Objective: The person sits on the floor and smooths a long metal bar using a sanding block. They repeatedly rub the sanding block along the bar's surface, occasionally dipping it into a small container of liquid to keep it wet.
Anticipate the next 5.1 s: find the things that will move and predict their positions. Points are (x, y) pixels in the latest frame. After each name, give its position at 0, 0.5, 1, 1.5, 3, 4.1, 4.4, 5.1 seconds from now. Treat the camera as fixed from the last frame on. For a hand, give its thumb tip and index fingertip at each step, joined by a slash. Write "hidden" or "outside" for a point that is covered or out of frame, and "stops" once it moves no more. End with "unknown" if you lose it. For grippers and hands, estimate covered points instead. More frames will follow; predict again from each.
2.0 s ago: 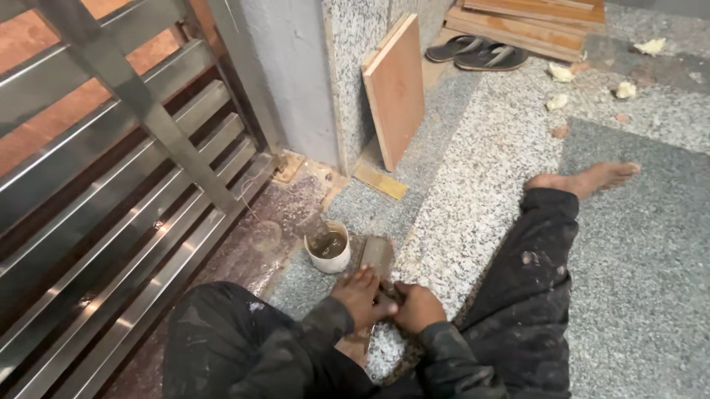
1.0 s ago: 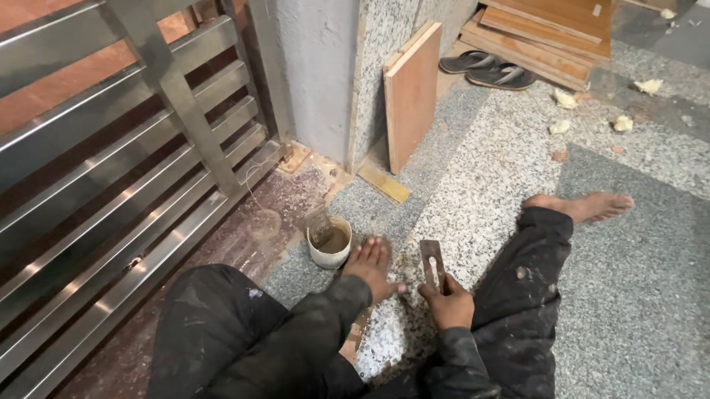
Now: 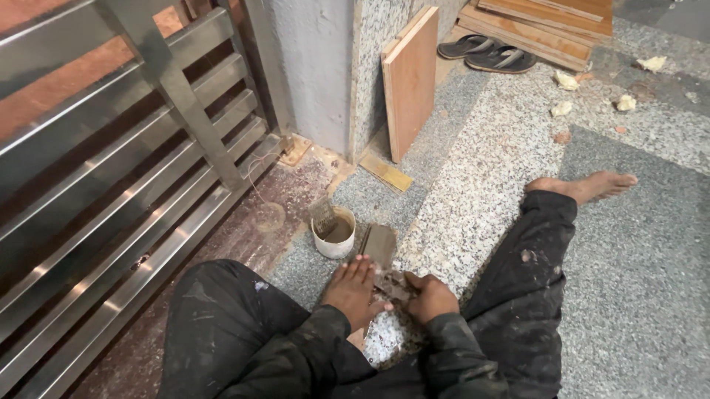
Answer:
slotted flat metal blade: (394, 288) (402, 317) (432, 299) (408, 308) (380, 325) (385, 319) (394, 265) (390, 250)
left hand: (390, 304)/(370, 263) (383, 286)/(380, 302) (387, 286)/(387, 294) (384, 282)/(385, 276) (285, 243)/(362, 228) (244, 210)/(289, 189) (322, 212)/(319, 202) (338, 215)/(338, 217)
right hand: (404, 311)/(406, 281) (417, 341)/(419, 302) (426, 325)/(442, 294) (415, 334)/(424, 298) (393, 326)/(386, 340) (401, 343)/(391, 307) (401, 284)/(399, 259) (362, 229)/(368, 231)

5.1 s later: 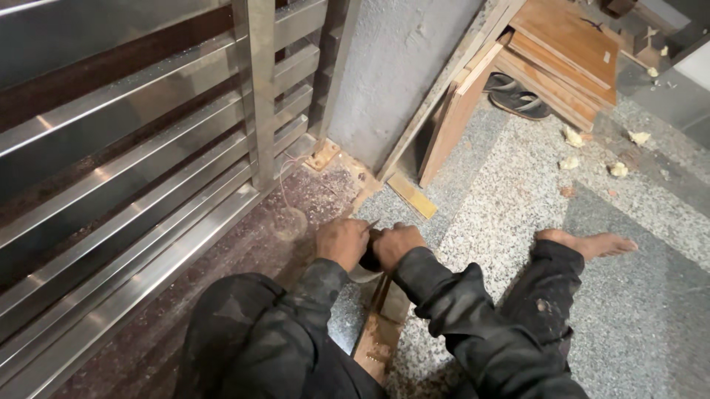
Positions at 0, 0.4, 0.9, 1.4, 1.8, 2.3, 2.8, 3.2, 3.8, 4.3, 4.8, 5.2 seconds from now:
slotted flat metal blade: (422, 281) (422, 272) (456, 288) (507, 299) (538, 350) (537, 353) (515, 346) (480, 325) (520, 348) (506, 342) (498, 339) (482, 336)
left hand: (366, 231)/(364, 232) (363, 216)/(347, 209) (242, 317)/(187, 281) (488, 348)/(450, 269) (606, 362)/(590, 332) (589, 361)/(567, 339) (588, 339)/(539, 345) (515, 310)/(486, 320) (546, 356)/(542, 323) (531, 347)/(527, 318) (530, 351)/(526, 305) (526, 358)/(543, 310)
right hand: (387, 250)/(392, 252) (435, 289)/(419, 277) (462, 327)/(469, 308) (522, 340)/(493, 307) (496, 365)/(461, 348) (510, 355)/(467, 348) (481, 345)/(445, 324) (489, 339)/(461, 321) (494, 353)/(460, 351) (479, 342)/(451, 338) (472, 345)/(441, 349) (457, 343)/(431, 346)

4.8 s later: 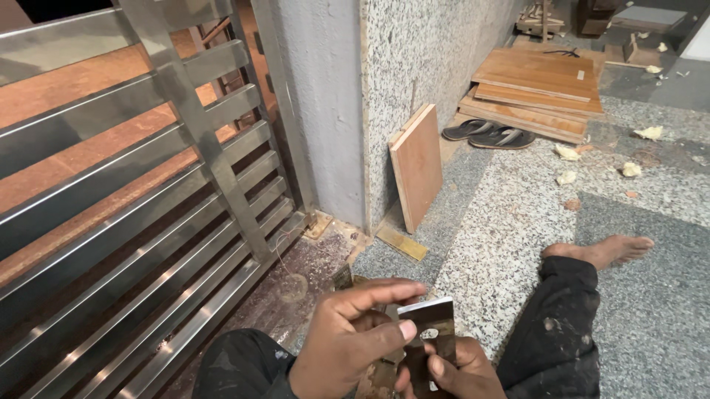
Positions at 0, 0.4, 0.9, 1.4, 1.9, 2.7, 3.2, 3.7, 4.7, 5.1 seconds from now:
slotted flat metal blade: (430, 341) (416, 341) (412, 341) (406, 342) (394, 324) (413, 347) (415, 333) (412, 353) (411, 380) (419, 338)
left hand: (406, 329)/(417, 296) (400, 335)/(430, 298) (396, 334)/(424, 293) (387, 336)/(422, 292) (381, 290)/(395, 275) outside/(405, 349) (423, 386)/(405, 322) (403, 354)/(389, 306) outside/(404, 364) (434, 367)/(412, 317)
right hand: (432, 360)/(412, 373) (421, 362)/(404, 371) (417, 364)/(398, 376) (411, 360)/(395, 378) (442, 318)/(388, 329) (416, 364)/(413, 337) (433, 363)/(434, 348) (427, 374)/(430, 361) (416, 359)/(424, 345) (413, 360)/(416, 333)

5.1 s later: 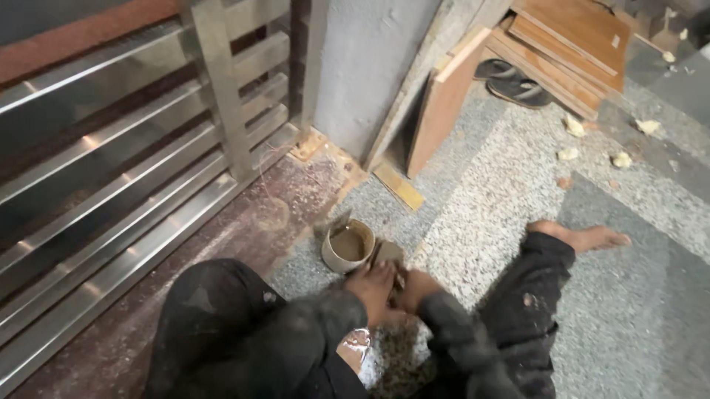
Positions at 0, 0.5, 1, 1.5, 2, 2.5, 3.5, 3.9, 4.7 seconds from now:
slotted flat metal blade: (397, 283) (391, 327) (396, 287) (393, 292) (374, 337) (396, 287) (379, 332) (390, 321) (404, 270)
left hand: (411, 316)/(394, 262) (386, 341)/(384, 297) (393, 297)/(386, 281) (385, 304)/(385, 285) (388, 313)/(382, 289) (391, 292)/(391, 277) (379, 315)/(386, 286) (378, 317)/(384, 287) (396, 277)/(398, 253)
right hand: (387, 302)/(393, 275) (393, 308)/(394, 295) (395, 295)/(395, 296) (394, 299)/(391, 303) (387, 316)/(388, 314) (388, 305)/(400, 302) (383, 317)/(382, 308) (381, 314)/(384, 307) (412, 278)/(412, 273)

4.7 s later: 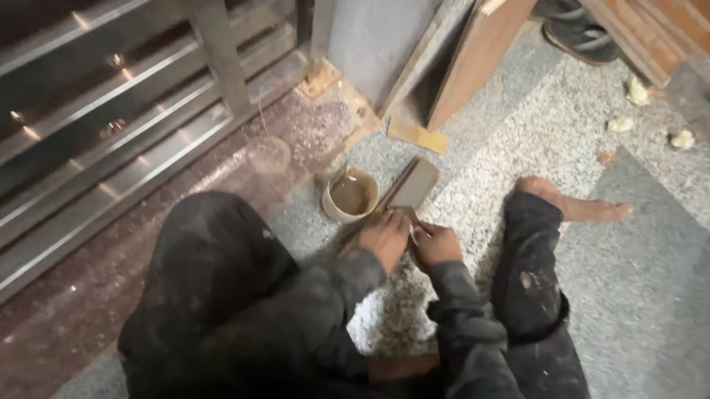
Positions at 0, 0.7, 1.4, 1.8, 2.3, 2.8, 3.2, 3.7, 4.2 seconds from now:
slotted flat metal blade: (410, 227) (408, 265) (377, 304) (393, 296) (413, 260) (380, 314) (374, 314) (388, 300) (412, 255)
gray sharpening stone: (413, 188) (372, 245) (377, 232) (377, 232) (377, 232) (377, 232) (377, 232) (377, 232) hidden
narrow wooden base board: (383, 211) (341, 248) (340, 277) stops
left hand: (401, 234)/(408, 209) (349, 274)/(347, 244) (413, 274)/(414, 278) (413, 278)/(408, 284) (428, 245)/(426, 251) (407, 269)/(404, 271) (404, 269)/(401, 269) (412, 257)/(406, 262) (424, 237)/(421, 242)
right hand: (418, 236)/(419, 231) (401, 273)/(421, 251) (393, 302)/(399, 295) (391, 307)/(405, 294) (400, 284)/(413, 277) (384, 304)/(398, 276) (376, 305)/(392, 293) (392, 294)/(405, 293) (399, 270)/(412, 267)

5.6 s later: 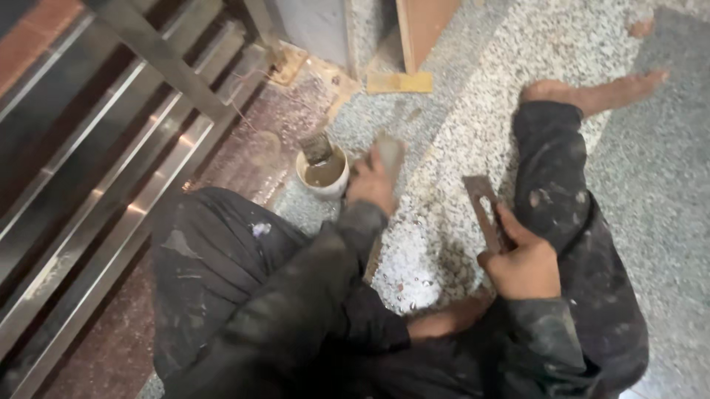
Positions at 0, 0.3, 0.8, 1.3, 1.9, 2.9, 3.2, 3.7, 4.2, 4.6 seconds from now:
slotted flat metal blade: (488, 216) (456, 218) (399, 226) (415, 245) (417, 216) (419, 201) (421, 205) (421, 204) (410, 215) (410, 205)
gray sharpening stone: (387, 161) (375, 182) (375, 182) (375, 182) (375, 182) (375, 182) (375, 182) (375, 182) (375, 182) hidden
narrow wooden base board: (373, 255) (368, 257) (336, 241) stops
small white cup: (323, 172) (323, 172) (316, 140) stops
left hand: (395, 200)/(369, 148) (377, 223)/(360, 219) (355, 175)/(351, 175) (418, 210)/(421, 221) (420, 177)/(422, 187) (422, 179)/(422, 188) (432, 177)/(428, 187) (433, 183)/(430, 190) (426, 191)/(423, 201) (430, 182)/(429, 191)
right hand: (485, 255)/(501, 208) (459, 261)/(468, 214) (417, 247)/(409, 212) (419, 245)/(425, 236) (420, 232)/(433, 222) (418, 226)/(431, 223) (412, 225)/(427, 219) (414, 221)/(423, 222) (406, 227)/(420, 222) (401, 226)/(420, 217)

